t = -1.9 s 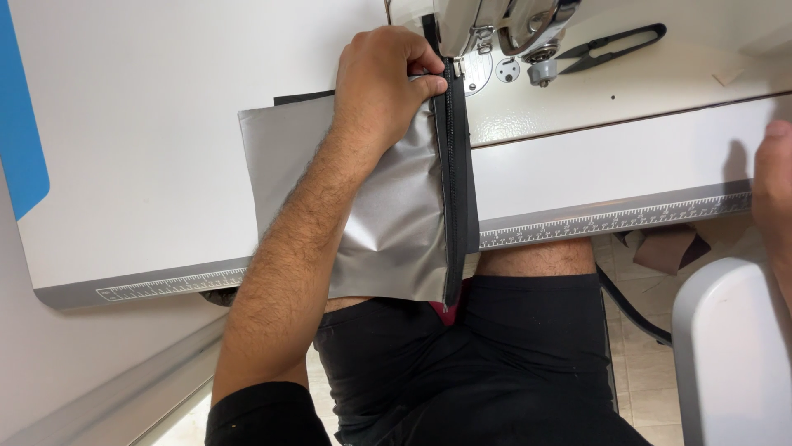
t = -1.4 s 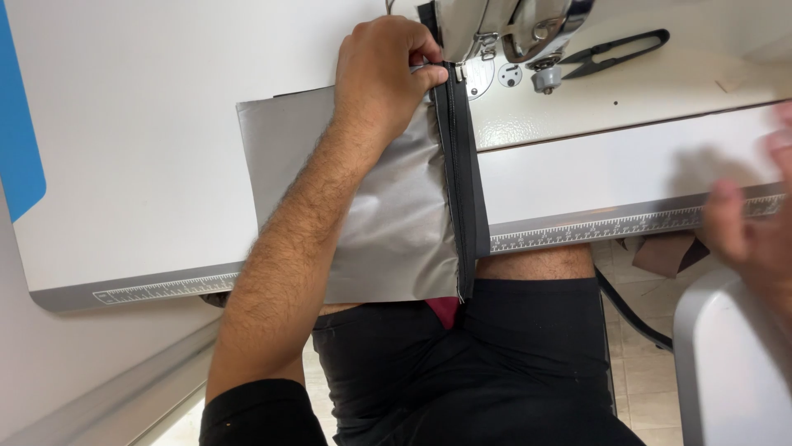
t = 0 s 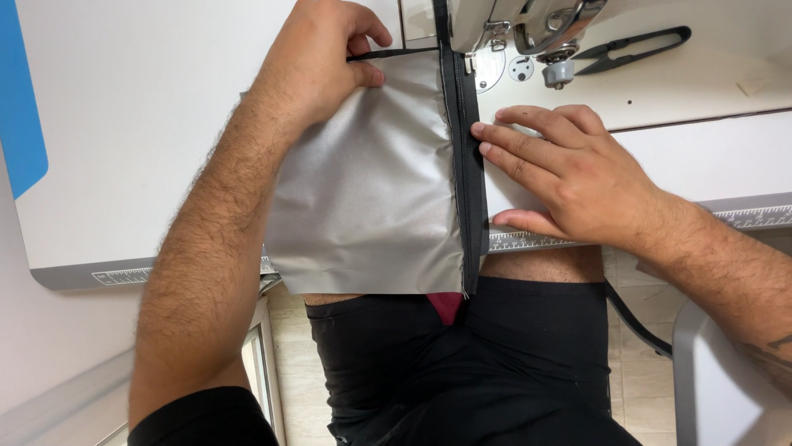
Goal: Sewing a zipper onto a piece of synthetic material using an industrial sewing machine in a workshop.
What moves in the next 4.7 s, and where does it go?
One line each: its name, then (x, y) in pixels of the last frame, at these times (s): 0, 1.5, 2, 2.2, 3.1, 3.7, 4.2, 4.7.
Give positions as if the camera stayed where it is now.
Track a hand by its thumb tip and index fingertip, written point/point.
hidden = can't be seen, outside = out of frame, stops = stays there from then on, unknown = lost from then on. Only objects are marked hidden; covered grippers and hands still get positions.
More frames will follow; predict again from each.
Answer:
silver fabric panel with black zipper: (365, 173) (367, 147) (367, 141) (366, 130) (356, 118) (354, 118) (352, 108) (349, 91)
left hand: (381, 83)/(389, 47) (377, 41)/(353, 19) (370, 30)/(343, 19) unknown
right hand: (489, 223)/(484, 145) (487, 227)/(481, 134) (486, 217)/(481, 126) (483, 207)/(482, 115) (488, 208)/(488, 137) (488, 208)/(485, 134) (485, 207)/(485, 124) (484, 201)/(488, 109)

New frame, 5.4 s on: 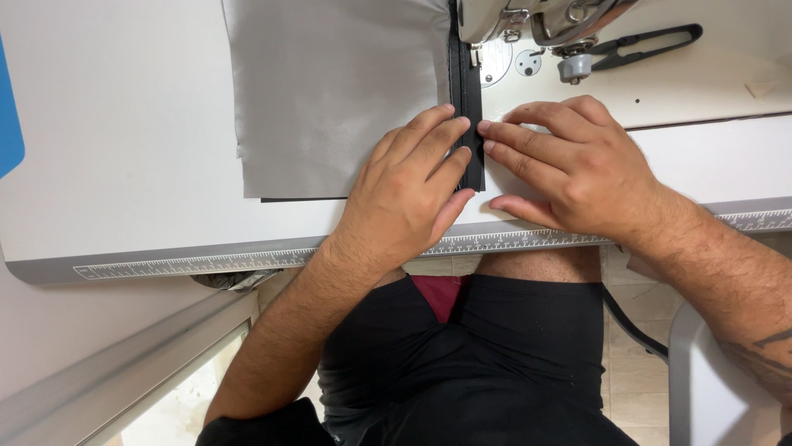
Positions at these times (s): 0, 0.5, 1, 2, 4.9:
silver fabric panel with black zipper: (349, 84) (348, 83) (346, 68) (345, 61) (328, 33)
left hand: (471, 190)/(465, 153) (468, 178)/(458, 172) (462, 142)/(451, 148) (448, 131)/(449, 144) (429, 82)/(462, 53)
right hand: (481, 206)/(489, 142) (480, 207)/(488, 131) (479, 200)/(486, 112) (490, 205)/(486, 148) unknown

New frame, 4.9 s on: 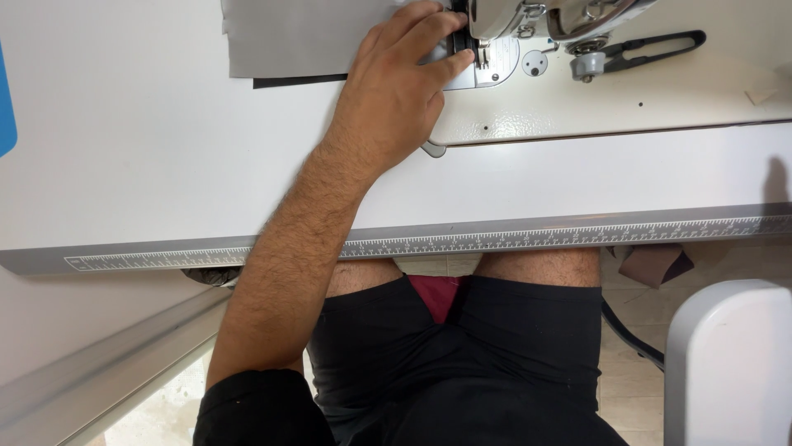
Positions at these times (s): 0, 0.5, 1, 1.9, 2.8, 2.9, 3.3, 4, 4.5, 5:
silver fabric panel with black zipper: (332, 30) (335, 27) outside (257, 275) (290, 289) (299, 291) (410, 255) (424, 222) (430, 218) (402, 247)
black thread snips: (648, 51) (648, 51) (648, 51) (441, 218) (427, 208) (433, 210) (483, 138) (317, 170) (324, 167) (329, 134)
left hand: (432, 83)/(465, 55) (437, 80)/(467, 53) (448, 34)/(447, 20) (308, 180)/(302, 175) (353, 227)/(346, 206) (371, 246)/(354, 197) (300, 193)/(291, 198) (278, 140)/(261, 152) (255, 115)/(239, 126) (315, 203)/(274, 194)

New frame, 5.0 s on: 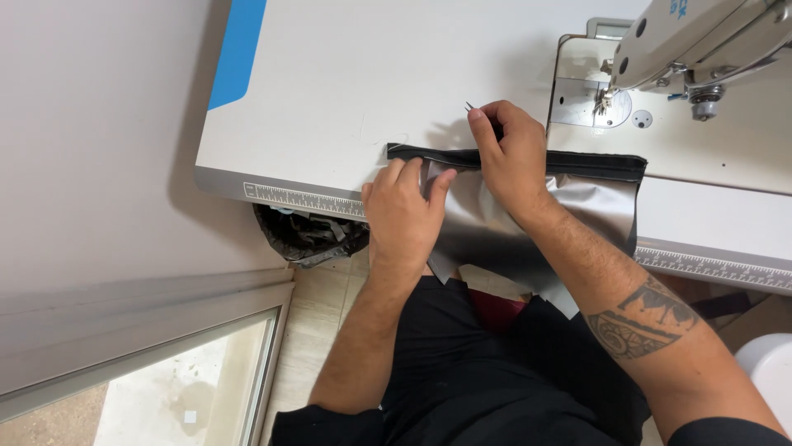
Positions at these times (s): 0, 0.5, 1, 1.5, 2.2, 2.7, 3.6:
silver fabric panel with black zipper: (514, 225) (521, 219) (486, 215) (476, 218) (491, 225) (505, 233) (502, 234)
black thread snips: (488, 124) (570, 142) (559, 203) hidden hidden hidden hidden
left hand: (456, 175)/(420, 165) (496, 167)/(492, 166) (524, 178)/(523, 163) (537, 224)/(554, 186) (549, 246)/(574, 199) (563, 259)/(589, 210) (563, 261)/(584, 205)
right hand: (478, 107)/(476, 118) (505, 164)/(521, 133) (523, 196)/(513, 209) (575, 214)/(558, 219) (566, 225)/(584, 244) (566, 239)/(551, 235) (559, 226)/(577, 247)

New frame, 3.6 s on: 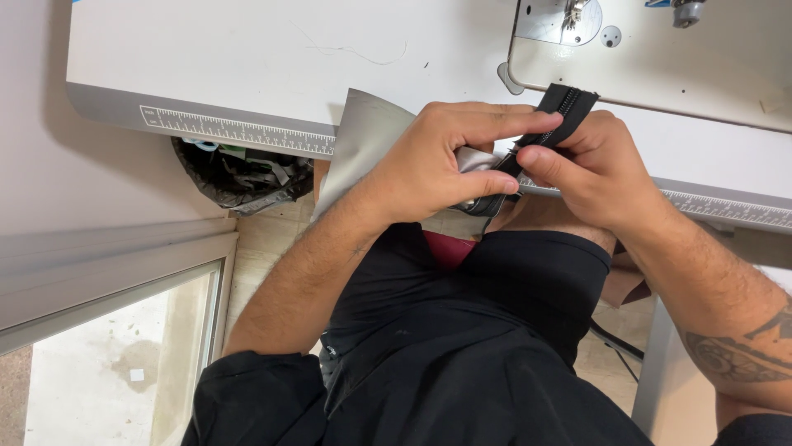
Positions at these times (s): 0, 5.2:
left hand: (526, 188)/(554, 120) outside

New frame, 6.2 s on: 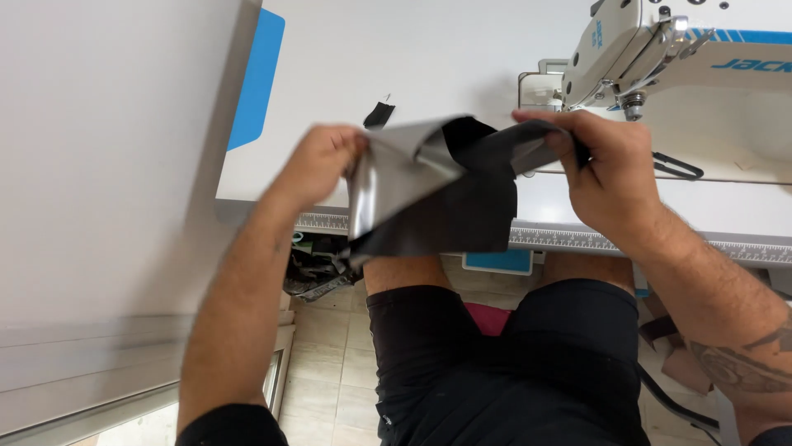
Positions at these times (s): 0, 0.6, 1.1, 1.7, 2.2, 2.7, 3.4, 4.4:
silver fabric panel with black zipper: (433, 180) (461, 88) (413, 137) (405, 132) (411, 135) (412, 138) (417, 136) (426, 154)
left hand: (367, 136)/(359, 161) (453, 130)/(458, 125) (433, 202)/(448, 188) (434, 194)/(422, 173) (383, 240)/(388, 234) (372, 229)/(359, 212) (370, 215)/(370, 217) (363, 202)/(366, 203)
right hand: (560, 145)/(543, 139) (508, 165)/(516, 157) (515, 196)/(504, 189) (509, 182)/(497, 187) (500, 212)/(495, 208) (491, 205)/(488, 184) (484, 193)/(490, 196) (463, 201)/(449, 199)

